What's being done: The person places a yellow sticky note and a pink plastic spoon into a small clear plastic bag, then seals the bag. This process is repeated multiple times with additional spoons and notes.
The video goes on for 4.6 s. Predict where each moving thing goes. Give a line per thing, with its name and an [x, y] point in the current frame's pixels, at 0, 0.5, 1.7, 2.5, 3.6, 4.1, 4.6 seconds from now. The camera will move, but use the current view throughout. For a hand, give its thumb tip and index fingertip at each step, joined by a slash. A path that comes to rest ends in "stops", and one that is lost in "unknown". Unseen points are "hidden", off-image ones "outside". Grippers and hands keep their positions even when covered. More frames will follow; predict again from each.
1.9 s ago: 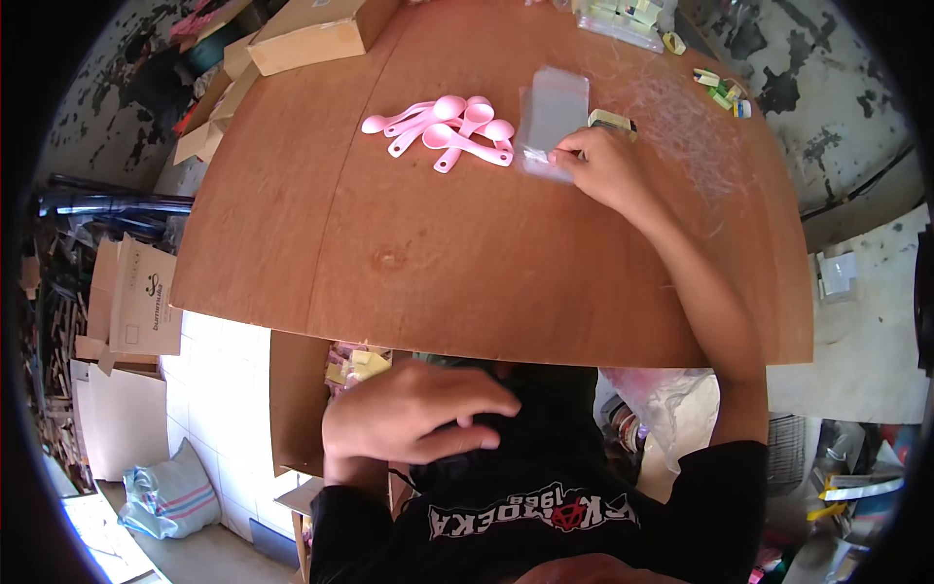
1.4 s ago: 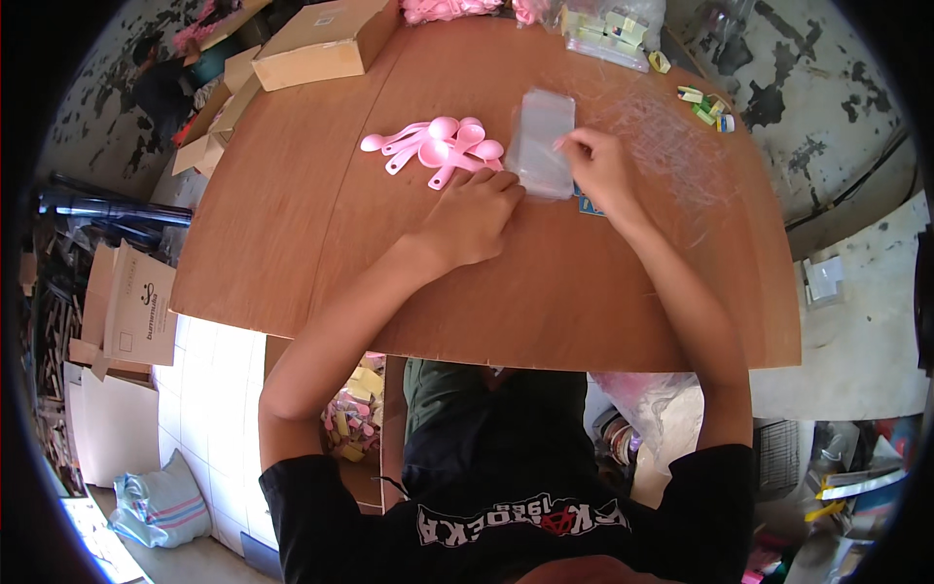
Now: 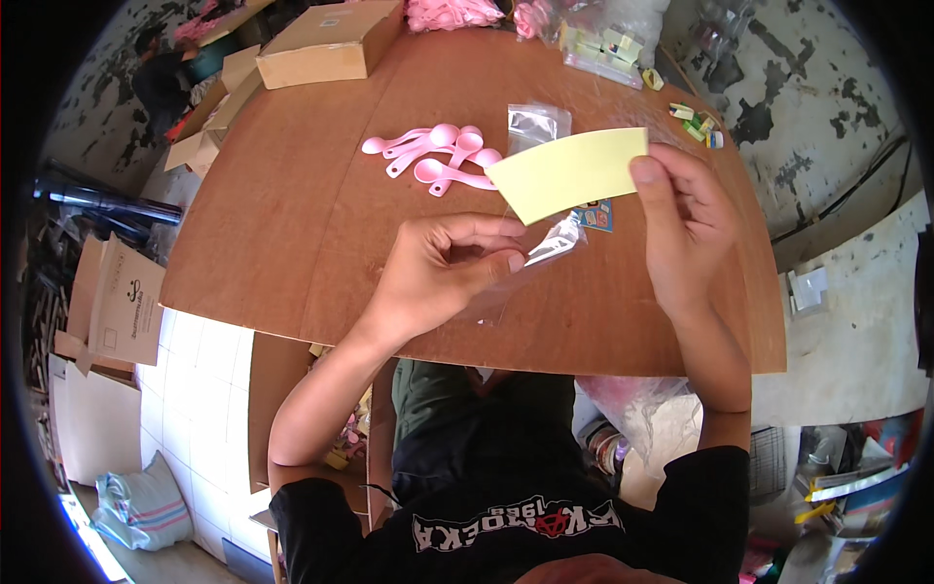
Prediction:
clear plastic bag: [528, 263] [507, 247] [499, 264] [429, 256] [431, 268] [452, 279] [457, 269]
yellow-backed sticker card: [569, 171] [532, 280] [501, 270] [429, 308] [430, 301] [443, 310] [449, 306]
pink plastic spoon: [457, 177] [457, 177] [457, 177] [453, 173] [492, 200] [490, 214] [468, 225]
left hand: [513, 258]/[521, 239] [491, 232]/[461, 188] [505, 270]/[504, 217] [438, 281]/[416, 235] [450, 281]/[421, 218] [466, 297]/[447, 224] [462, 281]/[439, 220]
right hand: [635, 168]/[638, 147] [571, 231]/[553, 232] [541, 238]/[541, 228] [475, 171]/[475, 160] [522, 185]/[510, 178] [508, 190]/[495, 191] [495, 189]/[499, 168]

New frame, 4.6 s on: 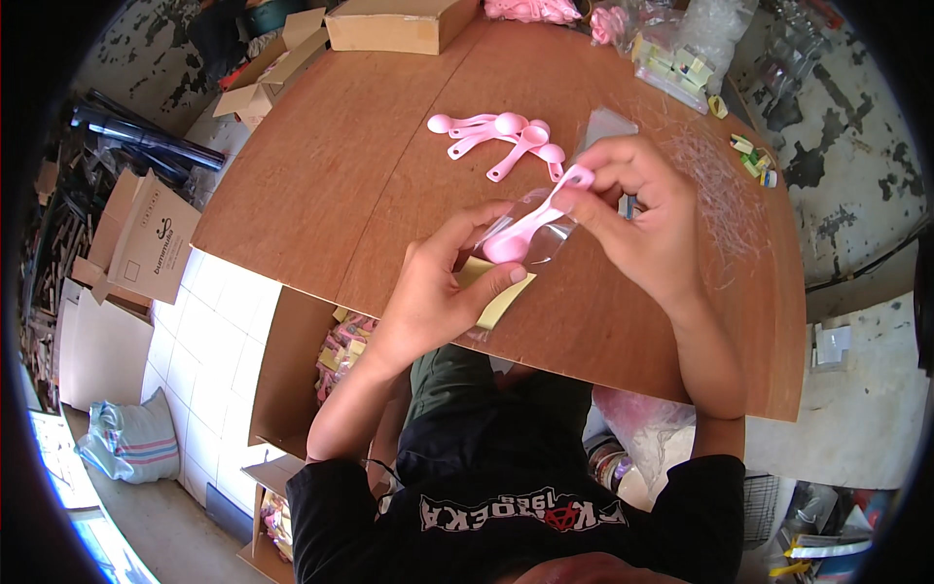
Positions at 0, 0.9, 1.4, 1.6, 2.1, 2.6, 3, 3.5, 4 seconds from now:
clear plastic bag: [514, 260] [527, 294] [555, 300] [568, 293] [548, 245] [609, 222] [566, 243] [558, 253] [559, 270]
yellow-backed sticker card: [496, 295] [502, 339] [539, 322] [532, 343] [533, 276] [604, 238] [564, 274] [551, 285] [556, 285]
pink plastic spoon: [537, 218] [548, 295] [560, 304] [568, 317] [550, 238] [622, 220] [562, 232] [553, 239] [556, 243]
left hand: [518, 273]/[504, 207] [525, 253]/[531, 221] [540, 279]/[557, 239] [547, 286]/[573, 245] [528, 214]/[535, 204] [560, 235]/[535, 158] [573, 262]/[564, 201] [542, 236]/[555, 223] [536, 232]/[553, 220]
right hand: [571, 187]/[578, 167] [556, 226]/[555, 215] [584, 239]/[586, 229] [617, 232]/[613, 224] [715, 191]/[725, 175] [637, 185]/[636, 175] [599, 210]/[593, 188] [582, 246]/[575, 232] [592, 247]/[583, 228]

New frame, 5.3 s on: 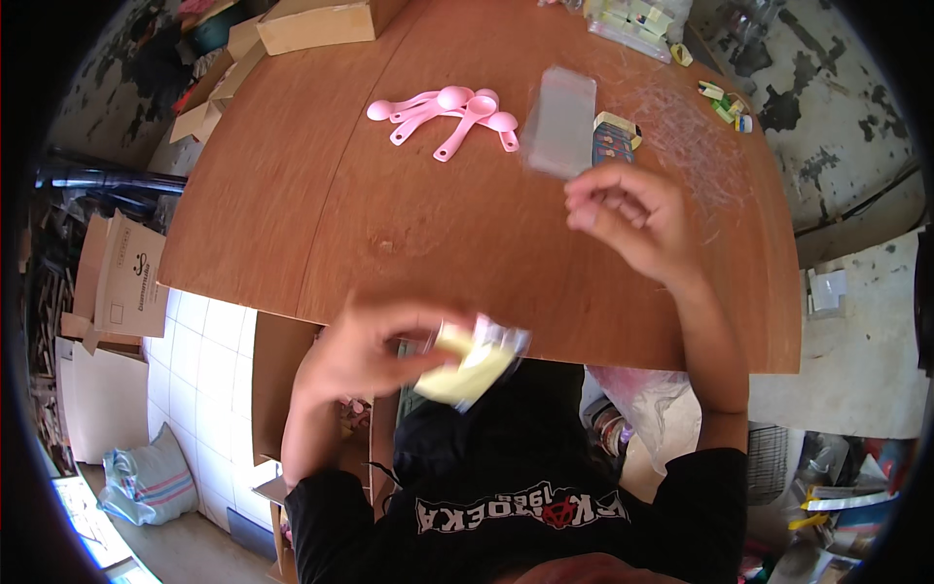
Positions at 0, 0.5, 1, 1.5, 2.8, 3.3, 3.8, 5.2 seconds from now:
clear plastic bag: [562, 123] [563, 121] [517, 240] [471, 241] [518, 239] [480, 263] [485, 268] [432, 229]
yellow-backed sticker card: [613, 146] [613, 146] [613, 146] [581, 242] [529, 308] [562, 190] [507, 250] [417, 288]
pink plastic spoon: [464, 127] [464, 127] [464, 127] [464, 127] [464, 127] [464, 127] [464, 127] [486, 92]
left hand: [448, 360]/[463, 326] [374, 393]/[360, 358] [484, 286]/[488, 269] [448, 238]/[444, 214] [489, 240]/[466, 196] [499, 250]/[477, 193] [514, 263]/[501, 196] [447, 269]/[432, 220]
right hand: [577, 215]/[570, 195] [559, 164]/[561, 157] [543, 295]/[544, 286] [572, 324]/[591, 261] [572, 263]/[553, 262] [625, 180]/[619, 166] [564, 219]/[567, 205] [493, 118]/[487, 109]

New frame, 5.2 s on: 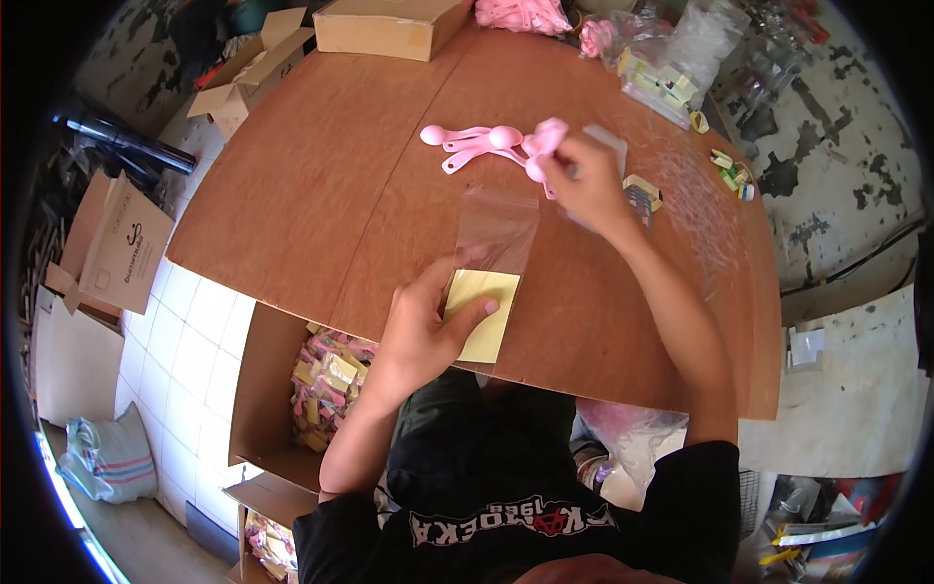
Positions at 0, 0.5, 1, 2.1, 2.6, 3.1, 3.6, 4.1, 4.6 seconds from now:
clear plastic bag: [492, 263] [553, 283] [558, 284] [576, 314] [587, 324] [587, 278] [619, 248] [569, 278] [562, 315]
yellow-backed sticker card: [480, 315] [540, 323] [543, 323] [563, 359] [557, 374] [576, 321] [613, 275] [563, 312] [557, 330]
pink plastic spoon: [544, 142] [606, 212] [619, 217] [584, 317] [596, 325] [593, 261] [605, 250] [556, 267] [550, 285]
left hand: [492, 300]/[484, 253] [555, 313]/[553, 268] [561, 290]/[560, 281] [564, 324]/[572, 259] [571, 335]/[592, 268] [586, 275]/[570, 207] [598, 300]/[564, 184] [562, 274]/[558, 232] [530, 279]/[549, 270]
right hand: [542, 166]/[537, 156] [609, 215]/[618, 170] [633, 206]/[659, 156] [606, 279]/[609, 262] [666, 243]/[666, 241] [681, 208]/[683, 183] [638, 231]/[635, 222] [599, 269]/[592, 252] [601, 283]/[592, 275]

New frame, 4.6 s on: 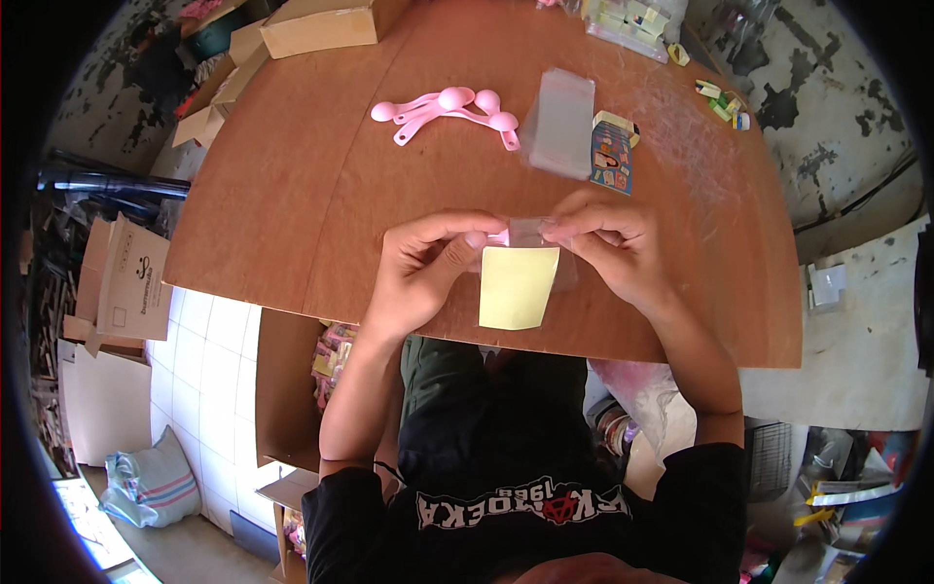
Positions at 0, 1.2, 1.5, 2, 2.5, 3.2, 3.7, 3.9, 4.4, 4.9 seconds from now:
clear plastic bag: [562, 124] [555, 125] [558, 125] [553, 136] [541, 160] [440, 200] [501, 249] [510, 270] [520, 293] [513, 279]
yellow-backed sticker card: [611, 158] [611, 158] [611, 158] [611, 158] [611, 158] [586, 303] [602, 189] [554, 170] [547, 221] [503, 300]
left hand: [477, 235]/[497, 222] [400, 413]/[407, 386] [476, 407]/[499, 378] [538, 218]/[541, 176] [555, 200]/[547, 140] [412, 176]/[425, 155] [507, 229]/[518, 224] [520, 252]/[526, 250] [527, 268]/[532, 250] [527, 260]/[529, 224]
right hand: [562, 229]/[548, 220] [557, 148]/[562, 147] [568, 137]/[572, 137] [567, 120]/[569, 128] [563, 161]/[533, 176] [591, 376]/[591, 337] [666, 193]/[677, 172] [625, 153]/[622, 133] [596, 194]/[599, 182] [549, 270]/[537, 247]

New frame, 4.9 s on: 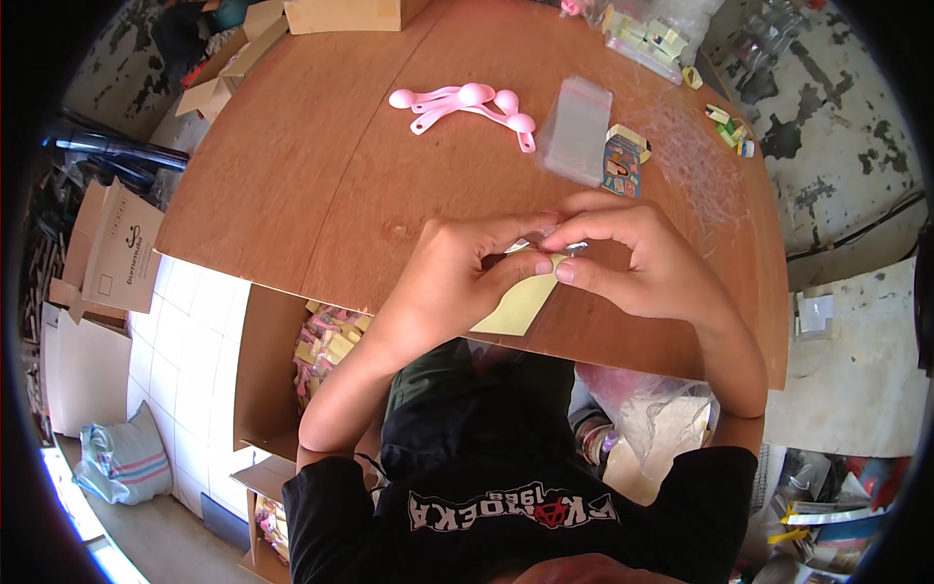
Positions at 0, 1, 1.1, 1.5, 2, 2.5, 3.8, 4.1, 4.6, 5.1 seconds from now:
clear plastic bag: [528, 277] [461, 223] [455, 227] [458, 223] [502, 219] [505, 225] [522, 276] [487, 240] [543, 221] [568, 175]
yellow-backed sticker card: [518, 296] [445, 284] [441, 287] [446, 279] [489, 275] [496, 279] [494, 320] [492, 313] [523, 289] hidden
pink plastic spoon: [450, 101] [445, 101] [433, 106] [521, 77] [556, 122] [532, 149] [517, 260] [465, 235] [530, 220] [560, 175]
left hand: [543, 260]/[547, 224] [461, 251]/[451, 211] [458, 255]/[448, 215] [463, 247]/[453, 211] [514, 245]/[495, 201] [522, 239]/[509, 185] [506, 250]/[520, 216] [435, 219]/[444, 161] [511, 204]/[508, 157] [541, 233]/[488, 118]
right hand: [566, 271]/[554, 248] [468, 107]/[455, 89] [454, 108]/[432, 96] [506, 92]/[508, 78] [570, 106]/[597, 47] [551, 119]/[567, 71] [553, 190]/[554, 181] [738, 101]/[720, 92] [635, 183]/[621, 152] [596, 144]/[593, 141]

